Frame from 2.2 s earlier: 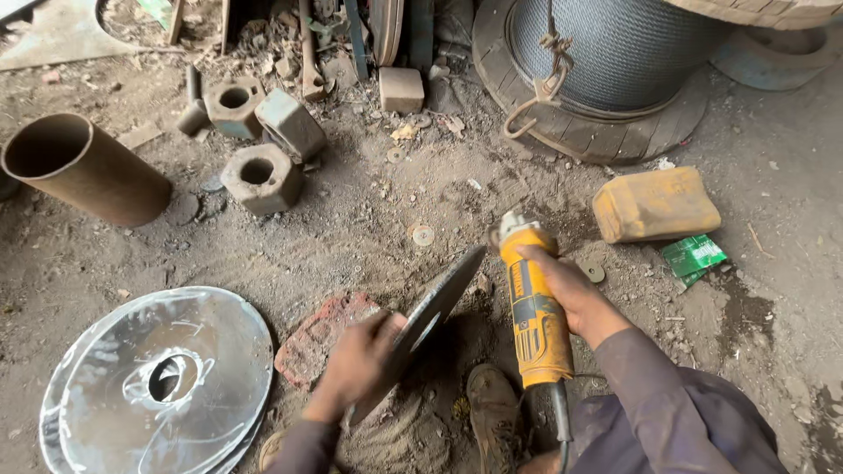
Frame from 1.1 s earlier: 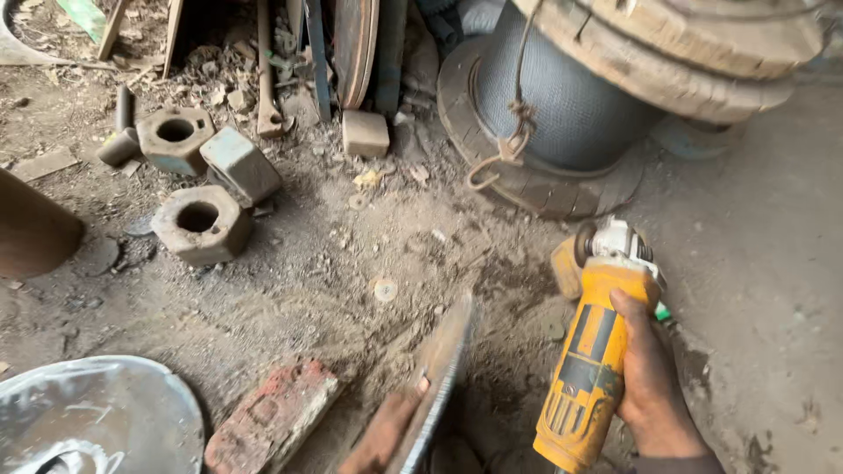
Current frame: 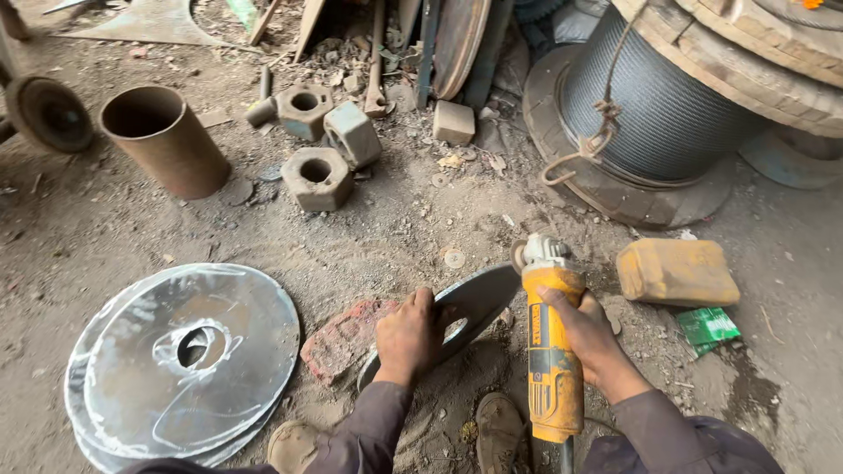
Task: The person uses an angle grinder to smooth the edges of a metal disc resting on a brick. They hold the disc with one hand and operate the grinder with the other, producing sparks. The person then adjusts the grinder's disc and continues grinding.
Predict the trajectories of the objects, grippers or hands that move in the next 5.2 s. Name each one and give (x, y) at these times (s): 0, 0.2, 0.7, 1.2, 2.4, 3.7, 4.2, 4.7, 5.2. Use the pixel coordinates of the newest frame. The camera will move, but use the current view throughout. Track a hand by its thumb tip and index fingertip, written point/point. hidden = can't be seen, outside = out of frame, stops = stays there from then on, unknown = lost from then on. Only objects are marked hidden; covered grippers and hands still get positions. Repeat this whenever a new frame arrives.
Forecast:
yellow DeWalt angle grinder: (552, 336) (541, 345) (549, 353) (561, 346) (553, 349) (664, 323) (673, 311) (642, 304) (642, 311)
metal disc with center hole: (445, 324) (446, 332) (447, 334) (446, 335) (444, 336) (476, 393) (469, 384) (447, 368) (455, 344)
left hand: (452, 307)/(427, 306) (457, 313)/(429, 309) (453, 319)/(426, 315) (453, 318)/(425, 317) (431, 322)/(404, 324) (483, 361)/(473, 375) (464, 361)/(461, 385) (450, 343)/(434, 349) (457, 326)/(457, 319)
right hand: (543, 291)/(543, 291) (523, 302)/(525, 298) (522, 312)/(524, 302) (535, 298)/(535, 299) (542, 299)/(533, 309) (694, 277)/(667, 276) (708, 270)/(687, 265) (659, 261)/(651, 256) (663, 270)/(652, 260)

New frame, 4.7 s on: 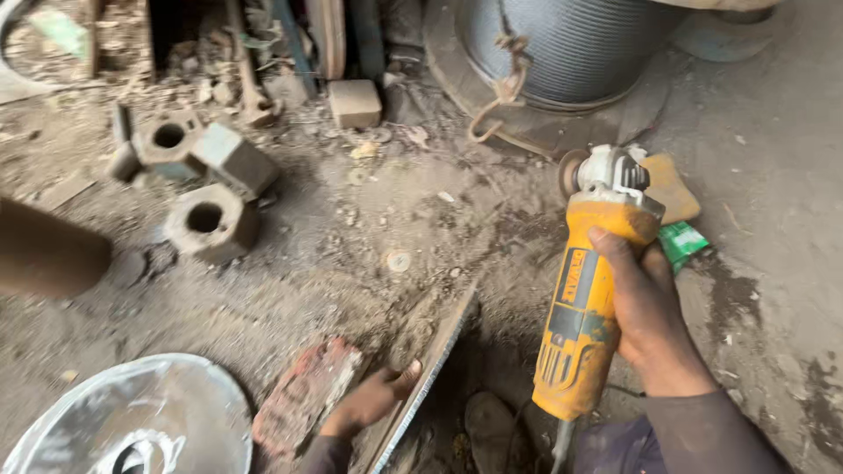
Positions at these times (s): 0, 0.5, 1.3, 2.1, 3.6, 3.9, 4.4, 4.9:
yellow DeWalt angle grinder: (591, 284) (594, 291) (510, 394) (518, 373) (524, 379) (525, 360) (556, 320) (593, 324)
metal disc with center hole: (419, 384) (413, 368) (400, 360) (402, 356) (410, 362) (403, 364) (404, 371) (407, 371)
left hand: (412, 362)/(402, 364) (410, 348)/(408, 340) (397, 369)/(393, 350) (389, 370)/(382, 351) (388, 381)/(376, 357) (378, 377)/(368, 363) (362, 358)/(378, 364) (417, 346)/(421, 366)
right hand: (597, 233)/(590, 221) (604, 243)/(591, 226) (467, 377)/(487, 325) (481, 337)/(491, 314) (491, 336)/(487, 307) (492, 316)/(485, 310) (548, 273)/(543, 271) (601, 268)/(592, 261)

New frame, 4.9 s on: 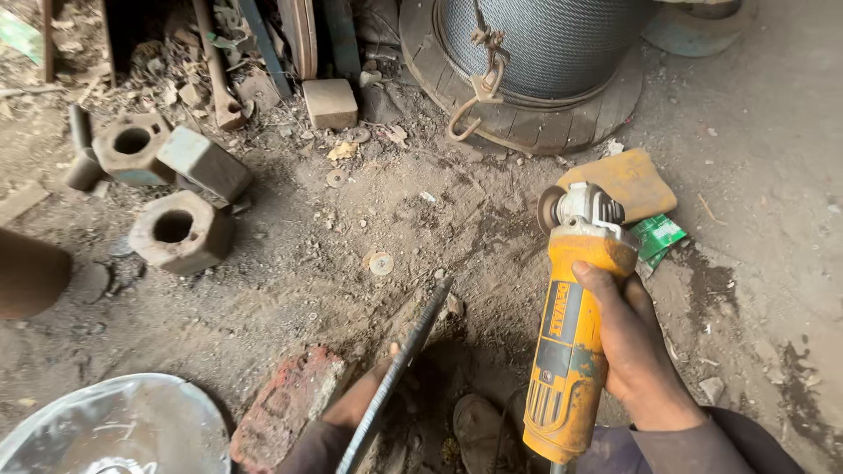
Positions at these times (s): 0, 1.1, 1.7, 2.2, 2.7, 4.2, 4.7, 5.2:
yellow DeWalt angle grinder: (576, 323) (552, 301) (519, 366) (525, 374) (523, 378) (525, 360) (521, 381) (521, 389)
metal disc with center hole: (393, 377) (395, 339) (406, 367) (409, 350) (410, 361) (418, 344) (413, 350) (407, 354)
left hand: (401, 351)/(406, 371) (390, 346)/(391, 329) (408, 353)/(409, 351) (404, 353)/(406, 346) (408, 363)/(409, 355) (409, 366)/(399, 336) (407, 368)/(397, 339) (401, 371)/(393, 339)
right hand: (582, 265)/(573, 258) (553, 255)/(545, 247) (483, 340)/(494, 306) (483, 350)/(491, 315) (477, 354)/(499, 300) (488, 322)/(491, 307) (482, 353)/(487, 315) (480, 364)/(484, 325)

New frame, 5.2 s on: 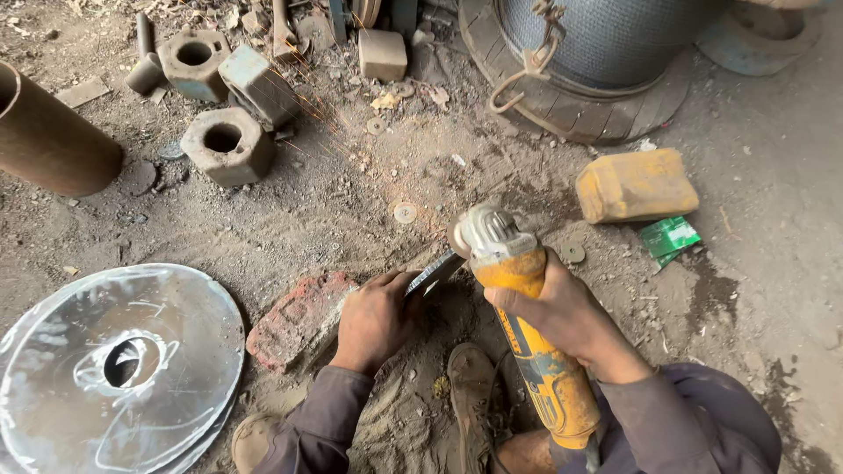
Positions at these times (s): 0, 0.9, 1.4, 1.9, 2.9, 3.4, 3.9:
yellow DeWalt angle grinder: (528, 325) (588, 273) (674, 267) (661, 255) (610, 255) (517, 310) (502, 325)
metal disc with center hole: (424, 287) (422, 320) (461, 366) (458, 328) (432, 286) (412, 291) (410, 287)
left hand: (416, 300)/(414, 271) (417, 282)/(424, 294) (481, 365)/(466, 384) (454, 321)/(431, 355) (423, 295)/(425, 283) (418, 284)/(386, 298) (424, 272)/(392, 281)
right hand: (496, 295)/(504, 267) (598, 221)/(586, 222) (703, 213)/(685, 210) (687, 203)/(665, 202) (606, 208)/(610, 189) (490, 271)/(495, 257) (468, 292)/(484, 263)

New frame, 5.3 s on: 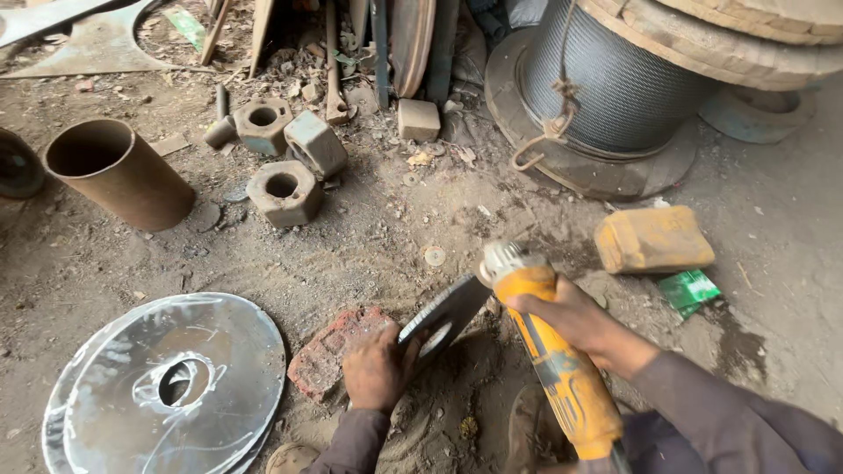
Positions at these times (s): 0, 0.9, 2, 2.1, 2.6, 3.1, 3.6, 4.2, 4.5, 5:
yellow DeWalt angle grinder: (553, 349) (543, 359) (499, 366) (499, 367) (526, 346) (523, 353) (538, 350) (548, 342) (551, 347) (553, 339)
left hand: (417, 337)/(398, 342) (403, 344)/(388, 346) (400, 342)/(383, 343) (402, 341)/(383, 342) (390, 339)/(375, 342) (398, 346)/(380, 350) (392, 352)/(374, 353) (391, 357)/(374, 361) (394, 354)/(373, 367) (400, 355)/(381, 361)
right hand: (510, 302)/(510, 291) (513, 320)/(513, 305) (468, 362)/(496, 307) (466, 366)/(495, 310) (501, 310)/(510, 299) (492, 322)/(511, 294) (508, 306)/(507, 294) (511, 296)/(506, 289) (514, 303)/(507, 294) (515, 300)/(512, 289)

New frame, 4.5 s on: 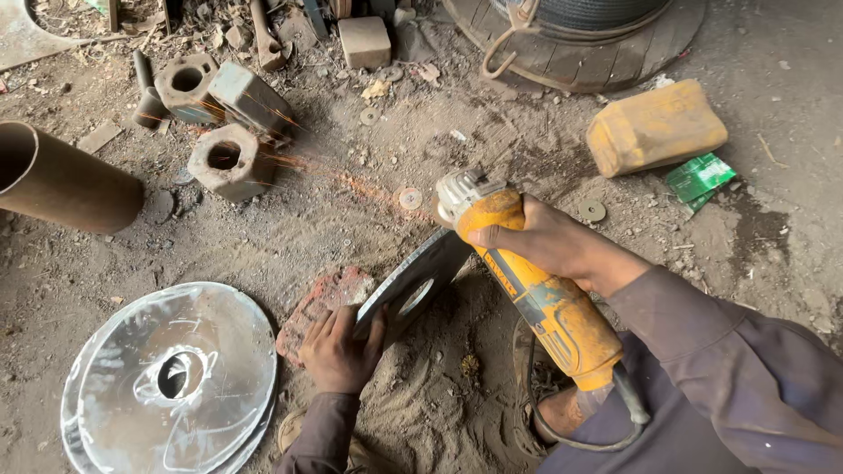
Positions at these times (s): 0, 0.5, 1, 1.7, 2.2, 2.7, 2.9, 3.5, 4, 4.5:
yellow DeWalt angle grinder: (529, 278) (532, 268) (539, 262) (531, 277) (525, 284) (528, 280) (531, 274) (608, 193) (652, 187) (632, 186)
metal disc with center hole: (414, 295) (417, 295) (415, 292) (414, 293) (410, 292) (409, 293) (410, 290) (412, 301) (462, 302) (457, 278)
left hand: (376, 310)/(357, 326) (378, 312)/(360, 321) (374, 309)/(357, 318) (378, 309)/(359, 321) (366, 308)/(352, 314) (375, 310)/(359, 315) (377, 305)/(361, 313) (384, 264)/(413, 282) (448, 274)/(471, 300) (439, 270)/(454, 288)
right hand: (478, 238)/(476, 227) (481, 233)/(482, 220) (494, 218)/(497, 216) (489, 234)/(490, 227) (486, 240)/(491, 235) (493, 236)/(495, 238) (500, 226)/(502, 237) (611, 129)/(591, 137) (661, 123)/(634, 149) (641, 132)/(623, 153)

